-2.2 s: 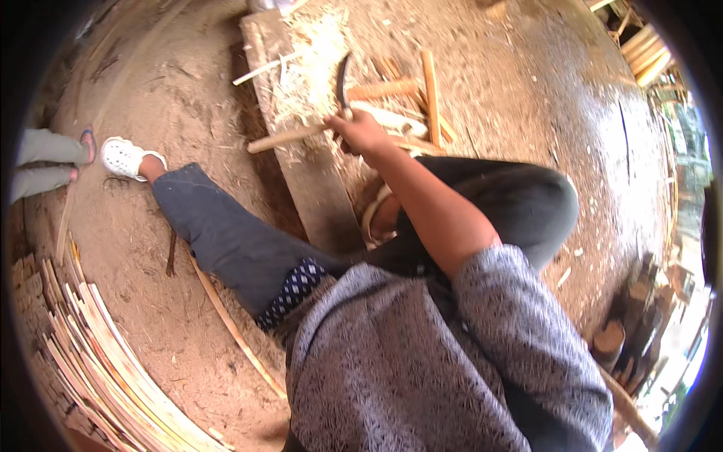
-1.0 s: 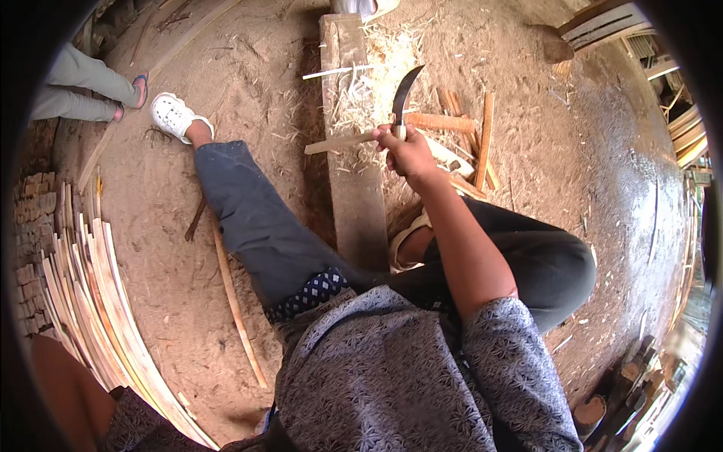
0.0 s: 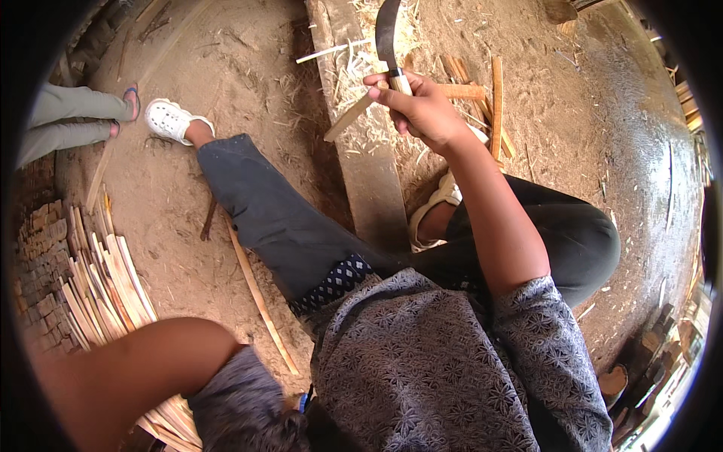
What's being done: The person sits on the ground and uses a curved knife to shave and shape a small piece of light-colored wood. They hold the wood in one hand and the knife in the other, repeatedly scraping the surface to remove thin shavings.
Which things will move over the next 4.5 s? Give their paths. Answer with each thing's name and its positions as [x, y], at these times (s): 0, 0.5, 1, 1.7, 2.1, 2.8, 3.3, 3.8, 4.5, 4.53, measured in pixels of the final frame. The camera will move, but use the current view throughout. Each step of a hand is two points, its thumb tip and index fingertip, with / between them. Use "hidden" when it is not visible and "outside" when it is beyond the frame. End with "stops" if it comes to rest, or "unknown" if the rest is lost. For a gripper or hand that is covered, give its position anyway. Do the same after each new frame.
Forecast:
curved knife: [391, 59] [372, 57] [394, 104] [379, 131] [373, 137] [384, 127] [383, 97] [375, 97] [380, 119] [377, 115]
small light-colored wood stick: [354, 112] [363, 116] [339, 85] [346, 102] [343, 103] [343, 79] [359, 72] [349, 78] [348, 86] [346, 87]
left hand: [191, 64]/[136, 35] [350, 104]/[334, 63] [321, 79]/[319, 58] [326, 116]/[324, 106] [321, 117]/[316, 108] [321, 77]/[318, 62] [342, 76]/[351, 61] [337, 85]/[344, 71] [327, 90]/[334, 76] [325, 89]/[333, 75]
right hand: [389, 92]/[384, 83] [371, 77]/[363, 73] [395, 127]/[400, 112] [392, 168]/[388, 139] [389, 178]/[383, 138] [394, 161]/[393, 137] [397, 131]/[401, 115] [392, 132]/[395, 116] [390, 144]/[393, 128] [392, 144]/[393, 129]

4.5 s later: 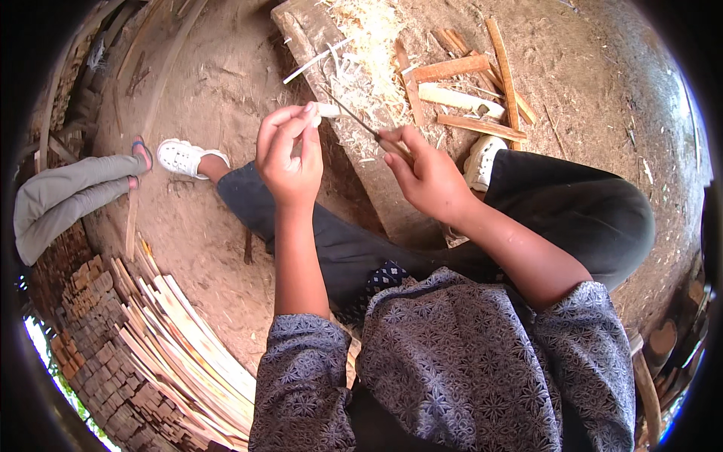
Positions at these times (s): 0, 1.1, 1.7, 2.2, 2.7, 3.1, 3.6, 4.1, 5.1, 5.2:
curved knife: [367, 128] [369, 120] [364, 83] [364, 156] [378, 151] [368, 149] [370, 111] [373, 114] [354, 118] [353, 118]
small light-colored wood stick: [325, 110] [332, 103] [329, 111] [342, 148] [348, 149] [335, 141] [331, 138] [321, 132] [327, 114] [327, 114]
left hand: [305, 118]/[307, 102] [319, 110]/[318, 97] [309, 122]/[304, 109] [350, 193]/[333, 189] [367, 191]/[357, 191] [348, 171]/[341, 171] [341, 156]/[333, 159] [324, 147]/[303, 144] [332, 125]/[317, 133] [329, 132]/[313, 136]
right hand: [391, 155]/[389, 136] [386, 142]/[387, 126] [386, 124]/[385, 103] [387, 177]/[387, 162] [409, 169]/[400, 159] [408, 176]/[401, 158] [391, 124]/[389, 113] [400, 126]/[387, 110] [406, 139]/[389, 119] [401, 137]/[385, 119]

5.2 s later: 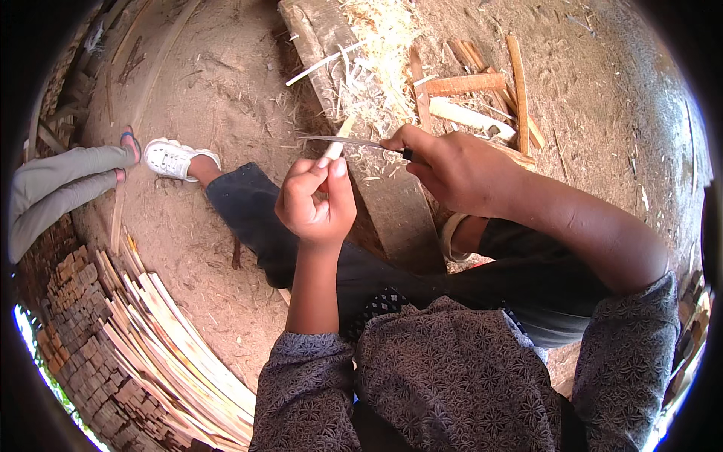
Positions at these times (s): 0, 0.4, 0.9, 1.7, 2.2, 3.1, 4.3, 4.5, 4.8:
curved knife: [365, 142] [388, 161] [393, 168] [388, 152] [382, 122] [384, 124] hidden hidden [412, 95]
small light-colored wood stick: [339, 140] [358, 157] [356, 148] [349, 144] [354, 149] [360, 149] hidden hidden hidden
left hand: [340, 160]/[321, 164] [381, 188]/[361, 199] [384, 178]/[353, 192] [362, 161]/[334, 181] [373, 172]/[344, 190] [383, 174]/[352, 189] [388, 167]/[379, 177] [395, 129]/[380, 151] [387, 118]/[367, 125]
right hand: [417, 169]/[401, 147] [441, 186]/[422, 165] [457, 198]/[438, 176] [429, 180]/[426, 157] [405, 137]/[410, 126] [404, 142]/[407, 128] [417, 116]/[406, 101] [410, 97]/[413, 89] [414, 102]/[414, 98]

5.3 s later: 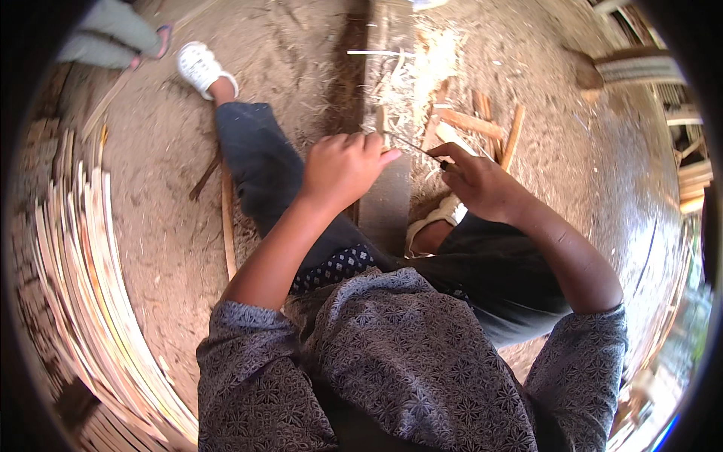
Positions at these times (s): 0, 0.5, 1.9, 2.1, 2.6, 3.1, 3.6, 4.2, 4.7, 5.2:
curved knife: [420, 150] [401, 140] [412, 127] [398, 128] [412, 136] [387, 118] [416, 145] [382, 119] [409, 123] [410, 135]
small light-colored wood stick: [385, 142] [378, 124] [381, 116] [379, 117] [377, 113] [372, 111] [368, 109] [367, 108] [370, 112] [381, 112]
left hand: [393, 154]/[367, 152] [379, 145]/[356, 144] [378, 129]/[356, 124] [375, 135]/[353, 130] [365, 122]/[347, 121] [354, 114]/[340, 112] [345, 104]/[333, 100] [342, 108]/[331, 106] [352, 112]/[338, 111] [374, 120]/[358, 117]
right hand: [448, 175]/[435, 155] [432, 180]/[427, 160] [427, 144]/[423, 133] [425, 154]/[417, 140] [427, 155]/[426, 143] [404, 146]/[401, 134] [428, 158]/[426, 148] [398, 142]/[395, 129] [416, 134]/[414, 129] [419, 146]/[419, 140]

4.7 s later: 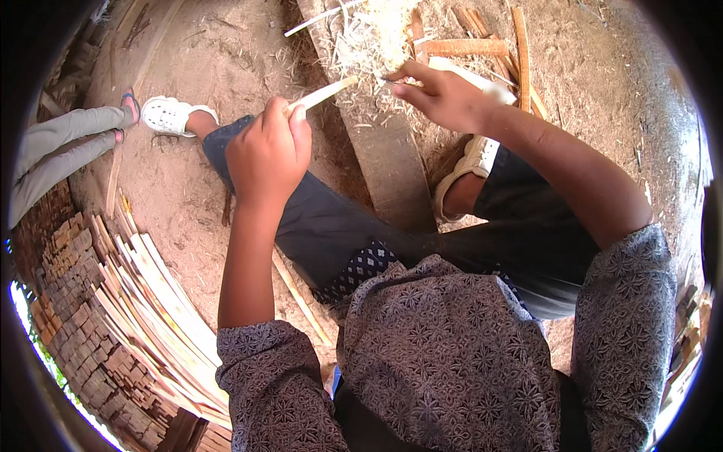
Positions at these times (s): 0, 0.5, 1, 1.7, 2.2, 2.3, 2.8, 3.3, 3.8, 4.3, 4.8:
curved knife: [384, 79] [397, 87] [360, 90] [354, 88] [359, 80] [343, 85] [365, 87] [388, 86] [354, 79] [369, 89] [389, 96]
small light-colored wood stick: [322, 94] [332, 90] [331, 96] [332, 95] [330, 87] [324, 92] [329, 99] [330, 89] [335, 81] [338, 81] [336, 87]
left hand: [301, 106]/[288, 111] [327, 104]/[308, 109] [322, 113]/[303, 118] [325, 115]/[305, 121] [313, 116]/[298, 120] [303, 114]/[289, 116] [324, 120]/[301, 124] [324, 100]/[303, 106] [313, 81]/[300, 81] [327, 77]/[309, 82] [314, 95]/[303, 94]
right hand: [396, 89]/[395, 82] [413, 97]/[412, 89] [384, 105]/[380, 95] [378, 104]/[376, 94] [384, 94]/[378, 82] [370, 102]/[365, 93] [397, 101]/[391, 95] [405, 94]/[398, 84] [392, 100]/[373, 79] [399, 121]/[392, 104] [406, 119]/[403, 104]

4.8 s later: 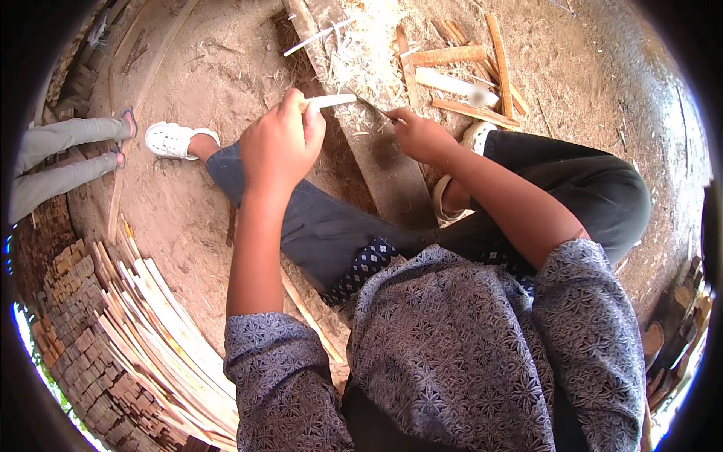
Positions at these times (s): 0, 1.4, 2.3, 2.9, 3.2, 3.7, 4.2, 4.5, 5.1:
curved knife: [375, 108] [379, 131] [378, 119] [362, 104] [366, 131] [335, 110] [371, 108] [378, 98] [381, 112]
small light-colored wood stick: [329, 101] [346, 125] [350, 123] [344, 124] [344, 122] [353, 124] [351, 120] [350, 117] [348, 131]
left hand: [310, 108]/[300, 109] [361, 149]/[333, 150] [367, 152]/[339, 152] [357, 145]/[333, 149] [355, 148]/[332, 151] [371, 151]/[341, 155] [362, 142]/[340, 146] [357, 134]/[337, 136] [370, 175]/[368, 165]
right hand: [393, 127]/[389, 114] [425, 149]/[412, 137] [424, 137]/[411, 126] [388, 119]/[381, 109] [418, 149]/[398, 135] [364, 123]/[357, 113] [397, 123]/[392, 112] [395, 111]/[391, 103] [407, 125]/[396, 114]

